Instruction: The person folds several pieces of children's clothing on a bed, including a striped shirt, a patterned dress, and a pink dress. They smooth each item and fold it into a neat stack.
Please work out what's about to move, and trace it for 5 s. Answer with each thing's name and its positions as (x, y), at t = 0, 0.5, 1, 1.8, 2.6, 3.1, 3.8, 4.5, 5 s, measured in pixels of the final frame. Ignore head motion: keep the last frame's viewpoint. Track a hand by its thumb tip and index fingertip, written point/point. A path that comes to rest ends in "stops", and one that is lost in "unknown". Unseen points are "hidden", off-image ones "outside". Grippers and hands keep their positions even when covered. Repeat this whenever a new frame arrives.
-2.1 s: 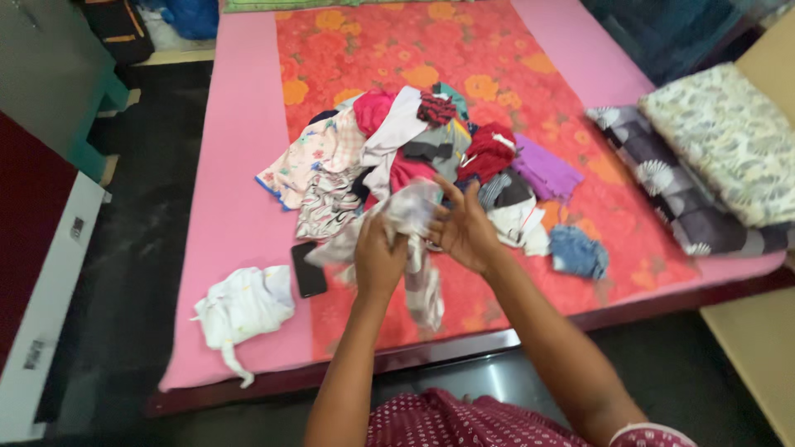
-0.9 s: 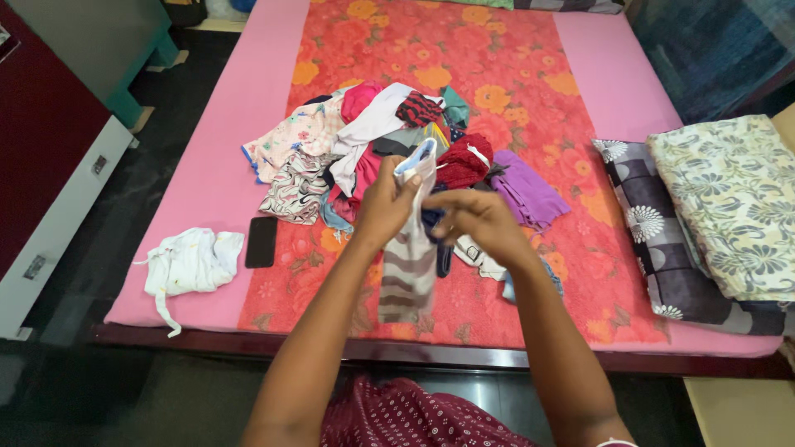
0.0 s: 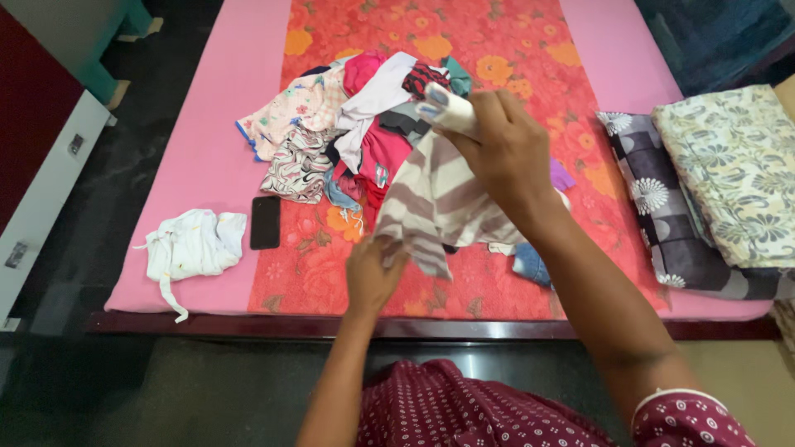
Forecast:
mauve and white striped shirt: (441, 192) (464, 186) (473, 202) (415, 249) (429, 232) (432, 233) (271, 183) (320, 226) (310, 220)
left hand: (410, 251)/(392, 240) (429, 235)/(406, 206) (371, 249)/(371, 251) (425, 181)/(419, 179) (415, 200)/(405, 193) (375, 277)/(361, 244) (284, 301)/(286, 285) (351, 275)/(357, 281) (284, 280)/(285, 288)
right hand: (439, 129)/(471, 106) (478, 110)/(510, 92) (523, 124)/(536, 117) (425, 213)/(421, 209) (430, 211)/(430, 171) (448, 185)/(453, 166) (341, 139)/(322, 131) (394, 301)/(382, 283) (381, 197)/(382, 196)

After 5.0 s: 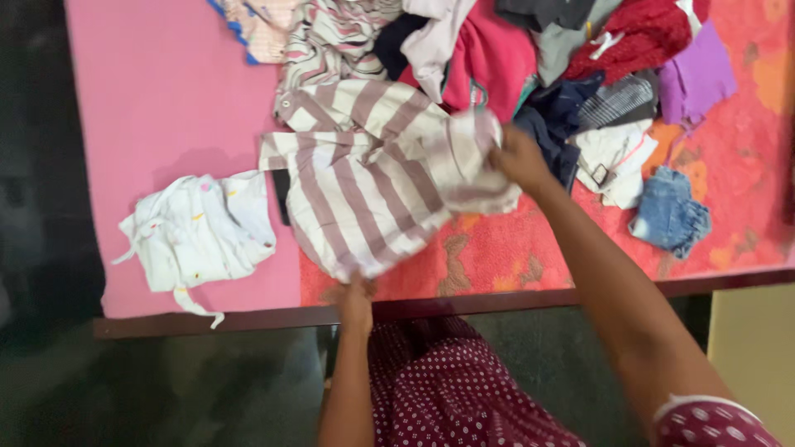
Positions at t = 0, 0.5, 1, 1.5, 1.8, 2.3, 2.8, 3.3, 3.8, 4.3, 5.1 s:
mauve and white striped shirt: (379, 180) (392, 171) (402, 199) (403, 219) (401, 223) (417, 230) (441, 258) (425, 258) (430, 239) (431, 232) (414, 245)
left hand: (356, 264)/(357, 272) (362, 256)/(340, 244) (344, 276)/(333, 273) (341, 234)/(324, 213) (331, 200)/(305, 189) (329, 226)/(328, 220) (326, 275)/(318, 269) (323, 240)/(315, 235) (357, 194)/(349, 183) (422, 115)/(422, 98) (462, 317)/(490, 296)
right hand: (490, 151)/(487, 144) (489, 215)/(502, 188) (525, 228)/(525, 232) (491, 200)/(496, 193) (476, 177)/(481, 182) (501, 210)/(500, 203) (525, 218)/(504, 193) (512, 210)/(505, 205) (498, 188)/(497, 179) (480, 244)/(477, 225) (490, 200)/(488, 194)

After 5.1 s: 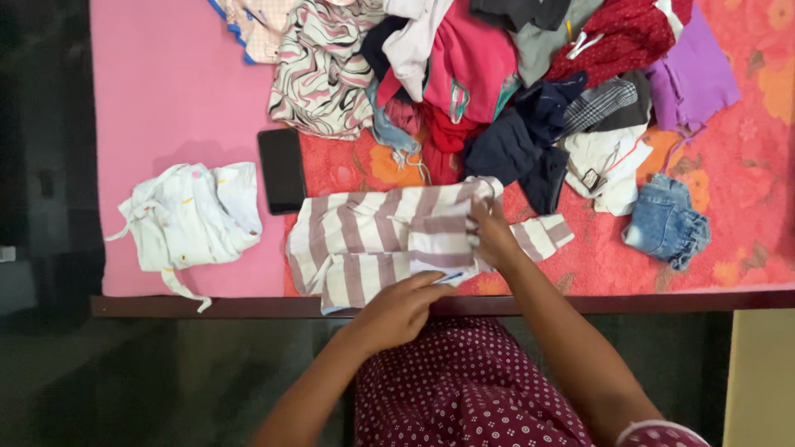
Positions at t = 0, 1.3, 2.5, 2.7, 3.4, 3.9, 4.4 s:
mauve and white striped shirt: (391, 242) (400, 250) (410, 264) (406, 259) (410, 267) (425, 272) (431, 278)
left hand: (425, 311)/(454, 292) (454, 299)/(446, 260) (329, 262)/(318, 259) (328, 266)/(315, 258) (330, 326)/(316, 332) (472, 318)/(470, 286) (353, 313)/(353, 303)
right hand: (474, 203)/(475, 198) (486, 256)/(476, 247) (457, 215)/(456, 208) (478, 225)/(480, 209) (577, 240)/(570, 231) (582, 290)/(571, 279) (619, 252)/(612, 248)

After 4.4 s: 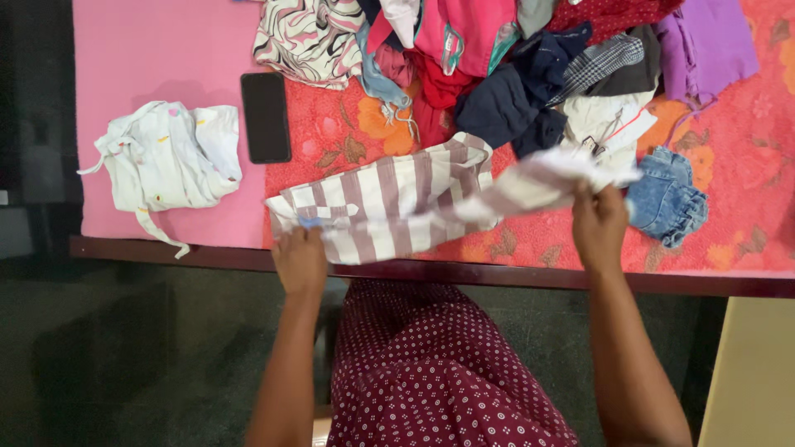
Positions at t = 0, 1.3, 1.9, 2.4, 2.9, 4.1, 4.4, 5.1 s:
mauve and white striped shirt: (391, 205) (371, 187) (389, 194) (384, 185) (391, 191) (401, 195) (386, 183) (404, 176)
left hand: (314, 240)/(316, 231) (390, 220)/(385, 217) (344, 209)/(342, 204) (310, 188)/(317, 171) (320, 256)/(319, 245) (371, 216)/(360, 184) (325, 201)/(295, 177) (344, 198)/(338, 175)
right hand: (582, 184)/(576, 181) (464, 178)/(459, 169) (399, 243)/(393, 231) (442, 228)/(455, 210) (465, 214)/(465, 214) (484, 215)/(496, 212) (409, 197)/(436, 179) (320, 240)/(353, 186)

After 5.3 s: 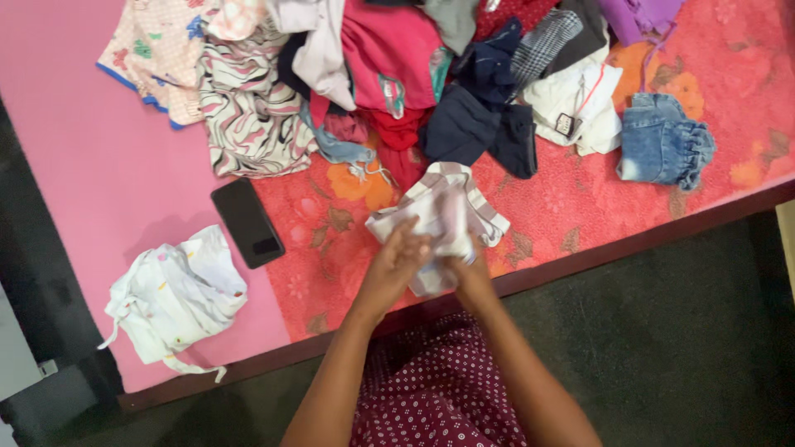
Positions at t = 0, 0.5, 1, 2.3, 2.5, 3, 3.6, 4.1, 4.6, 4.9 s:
mauve and white striped shirt: (437, 226) (436, 218) (389, 188) (387, 214) (371, 214) (376, 277) (434, 310) (539, 308) (587, 320) (601, 331)
left hand: (421, 249)/(413, 222) (419, 233)/(404, 225) (389, 237)/(373, 204) (402, 248)/(399, 243) (377, 249)/(376, 232) (387, 271)/(350, 232) (395, 272)/(390, 251) (497, 330)/(437, 294) (475, 285)/(463, 271) (514, 295)/(506, 287)
right hand: (443, 258)/(455, 224) (473, 208)/(472, 177) (470, 213)/(471, 195) (399, 261)/(392, 237) (417, 254)/(402, 235) (411, 301)/(408, 270) (463, 338)/(466, 319) (556, 267)/(558, 210) (605, 319)/(586, 275) (617, 314)/(608, 270)

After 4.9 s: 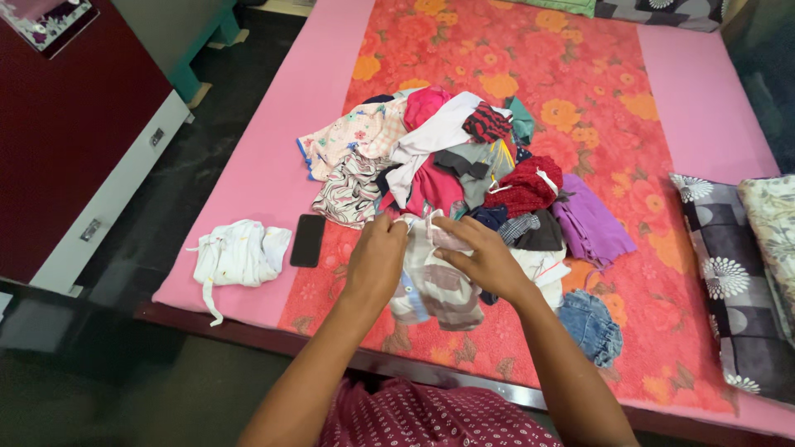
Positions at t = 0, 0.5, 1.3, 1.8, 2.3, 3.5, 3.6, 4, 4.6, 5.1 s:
mauve and white striped shirt: (432, 276) (429, 277) (425, 260) (403, 258) (400, 237) (348, 236) (349, 237) (341, 250) (348, 266) (352, 264)
left hand: (402, 238)/(401, 233) (421, 255)/(424, 244) (418, 251)/(416, 218) (352, 255)/(351, 235) (341, 255)/(354, 258) (319, 227)/(340, 200) (325, 227)/(345, 200) (326, 239)/(343, 216) (350, 254)/(358, 230) (335, 243)/(351, 221)
right hand: (438, 257)/(435, 220) (431, 261)/(428, 236) (458, 253)/(455, 209) (428, 238)/(422, 211) (429, 225)/(432, 173) (384, 268)/(386, 248) (385, 246)/(390, 226) (356, 234)/(356, 199) (359, 238)/(352, 204) (399, 223)/(397, 205)

